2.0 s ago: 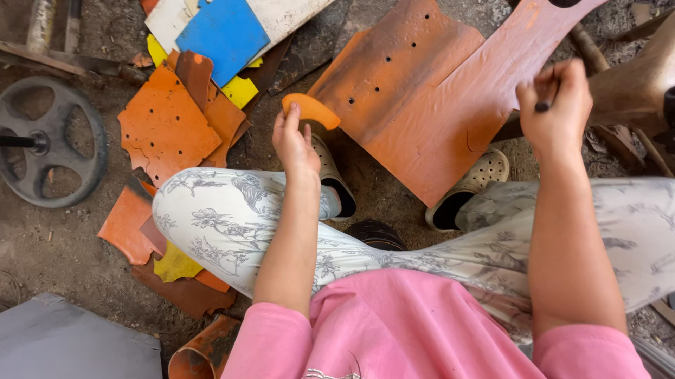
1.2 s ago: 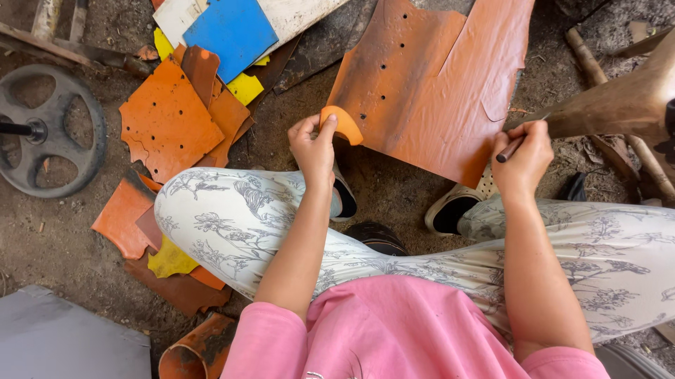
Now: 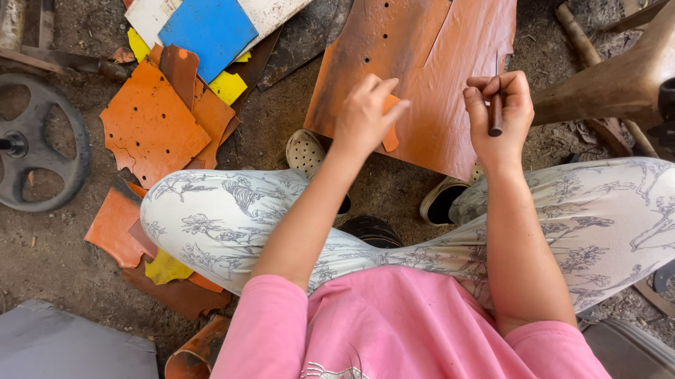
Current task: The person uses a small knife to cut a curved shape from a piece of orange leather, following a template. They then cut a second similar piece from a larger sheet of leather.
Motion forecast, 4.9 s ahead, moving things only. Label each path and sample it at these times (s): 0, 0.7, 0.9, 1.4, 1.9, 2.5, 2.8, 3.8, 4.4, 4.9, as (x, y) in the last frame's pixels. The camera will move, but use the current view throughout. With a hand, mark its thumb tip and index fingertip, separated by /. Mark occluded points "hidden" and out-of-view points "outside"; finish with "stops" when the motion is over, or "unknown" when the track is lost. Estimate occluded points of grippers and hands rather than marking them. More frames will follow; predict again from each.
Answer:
small curved orange template: (391, 121) (385, 113) (386, 114) (386, 116) (389, 118) (389, 117) (388, 115) (395, 109) stops
thin knife with dark wooden handle: (496, 102) (421, 109) (443, 107) (503, 88) (498, 93) (456, 106) (453, 106) (454, 118) (423, 151) (417, 185)
left hand: (406, 105)/(391, 84) (378, 149)/(377, 119) (379, 152)/(375, 120) (380, 140)/(399, 109) (380, 147)/(397, 113) stops
right hand: (469, 91)/(488, 93) (411, 107)/(413, 106) (429, 95)/(434, 95) (518, 73)/(503, 70) (500, 70)/(492, 80) (437, 98)/(442, 97) (435, 94)/(440, 103) (436, 108)/(441, 116) (413, 128)/(421, 143) (396, 176)/(405, 183)

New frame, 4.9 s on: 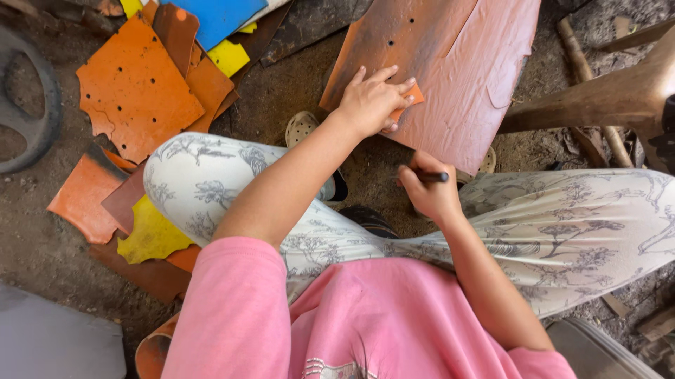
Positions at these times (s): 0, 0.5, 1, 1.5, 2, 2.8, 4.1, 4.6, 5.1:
small curved orange template: (409, 98) (408, 99) (408, 100) (407, 101) (418, 95) (405, 117) (398, 110) (395, 105) (413, 98)
thin knife with dark wooden handle: (425, 176) (429, 158) (424, 156) (429, 160) (512, 121) (424, 83) (446, 48) (466, 57) (467, 103)
left hand: (386, 133)/(409, 106) (387, 128)/(410, 105) (386, 128)/(409, 106) (384, 130)/(408, 108) (402, 120)/(406, 111) (441, 130)/(437, 117) (414, 125)/(415, 110) (411, 129)/(411, 115) (396, 125)/(401, 118)
right hand: (405, 165)/(414, 173) (410, 142)/(416, 152) (407, 141)/(415, 150) (411, 143)/(421, 150) (488, 96)/(490, 110) (397, 98)/(410, 97) (417, 54)/(440, 59) (435, 59)/(451, 65) (444, 92)/(460, 104)

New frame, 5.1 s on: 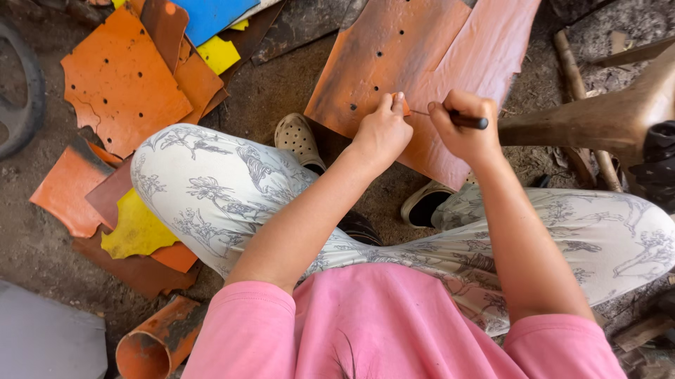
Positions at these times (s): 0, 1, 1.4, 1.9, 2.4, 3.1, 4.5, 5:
small curved orange template: (404, 107) (387, 103) (346, 75) (324, 71) (345, 109) (342, 108) (386, 112) (384, 112)
thin knife with dark wooden handle: (456, 118) (500, 89) (478, 81) (516, 81) (485, 74) (379, 128) (435, 130) (438, 120)
large orange-brown leather sheet: (427, 72) (427, 72) (427, 72) (427, 72) (427, 72) (440, 63) (452, 50) (450, 51)
left hand: (385, 134)/(391, 127) (381, 119)/(367, 99) (344, 92)/(326, 74) (322, 82)/(310, 69) (345, 119)/(331, 123) (325, 104)/(321, 98) (372, 119)/(365, 93) (348, 99)/(347, 87)
right hand: (433, 105)/(449, 119) (493, 64)/(481, 67) (467, 57)/(458, 61) (513, 51)/(496, 58) (475, 48)/(463, 56) (365, 130)/(371, 130) (409, 125)/(426, 128) (413, 120)/(427, 122)

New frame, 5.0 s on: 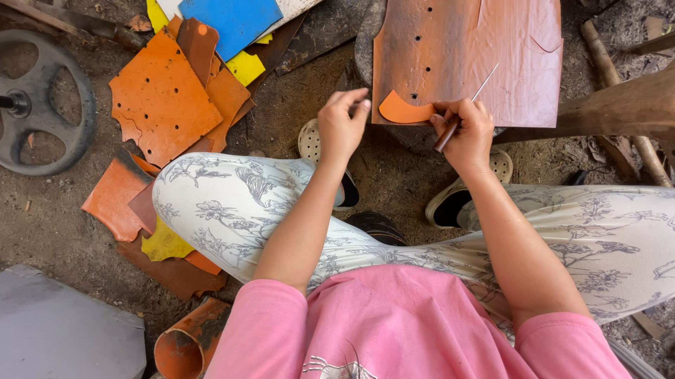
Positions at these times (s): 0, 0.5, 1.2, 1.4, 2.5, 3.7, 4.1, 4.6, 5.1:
small curved orange template: (404, 111) (402, 110) (403, 108) (400, 107) (401, 108) (420, 114) (419, 115) (419, 114) (413, 116)
thin knife with dark wooden handle: (459, 116) (455, 115) (465, 81) (447, 87) (460, 87) (448, 139) (442, 144) (486, 123) (426, 150)
left hand: (367, 100)/(367, 89) (380, 115)/(379, 99) (411, 145)/(421, 123) (408, 140)/(422, 124) (407, 135)/(420, 118) (409, 117)/(416, 118) (407, 118)/(419, 117) (411, 119)/(420, 116) (415, 117)/(414, 107)
right hand: (433, 117)/(448, 118) (429, 115)/(445, 118) (441, 67)/(452, 82) (428, 70)/(441, 87) (440, 80)/(459, 89) (429, 121)/(438, 137) (420, 127)/(431, 139) (462, 109)/(472, 124) (407, 133)/(417, 143)

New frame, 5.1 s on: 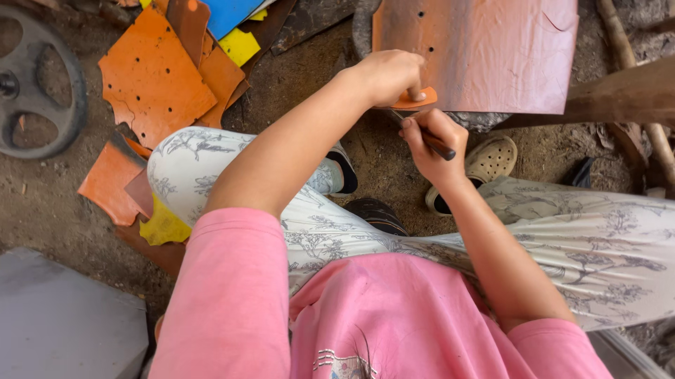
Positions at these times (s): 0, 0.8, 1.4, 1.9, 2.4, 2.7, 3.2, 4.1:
small curved orange template: (415, 100) (420, 100) (415, 100) (410, 95) (404, 89) (402, 87) (411, 85) (407, 91)
thin knife with dark wooden handle: (426, 137) (446, 127) (462, 111) (453, 109) (459, 107) (461, 106) (484, 95) (433, 61)
left hand: (416, 101)/(416, 90) (420, 101)/(412, 90) (414, 102)/(416, 96) (394, 109)/(397, 105) (417, 117)/(415, 99) (426, 120)/(426, 94) (433, 111)/(430, 99) (438, 118)/(433, 110)
right hand: (407, 118)/(417, 129) (426, 107)/(438, 124) (444, 105)/(451, 104) (439, 104)/(444, 104) (442, 99)/(448, 101) (443, 99)/(449, 100) (459, 80)/(468, 77) (401, 49)/(408, 70)

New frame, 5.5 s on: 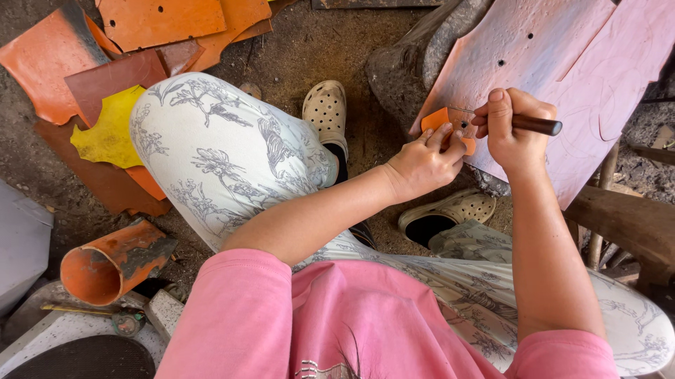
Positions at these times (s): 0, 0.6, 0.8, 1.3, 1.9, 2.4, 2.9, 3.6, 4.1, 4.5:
small curved orange template: (443, 125) (443, 125) (442, 124) (443, 126) (445, 117) (444, 121) (447, 124) (447, 137) (458, 87) (452, 90)
thin knife with dark wooden handle: (513, 121) (513, 134) (505, 137) (508, 145) (494, 116) (475, 99) (523, 83) (480, 174) (526, 176) (504, 161)
large orange-brown leather sheet: (551, 84) (551, 84) (551, 84) (551, 84) (551, 84) (551, 84) (551, 84) (551, 84) (549, 98) (548, 95)
left hand: (448, 161)/(451, 149) (446, 163)/(447, 152) (445, 162)/(448, 151) (442, 160)/(442, 153) (455, 155)/(463, 134) (456, 158)/(456, 142) (453, 154)/(451, 143) (425, 152)/(447, 108) (433, 85)/(441, 72) (431, 76)/(444, 57)
right hand: (496, 88)/(484, 110) (506, 100)/(487, 119) (499, 104)/(482, 124) (489, 117)/(484, 134) (466, 96)/(460, 116) (444, 88)/(450, 110) (494, 60)/(488, 89) (464, 166)/(477, 161) (517, 160)/(524, 162) (498, 144)/(505, 144)

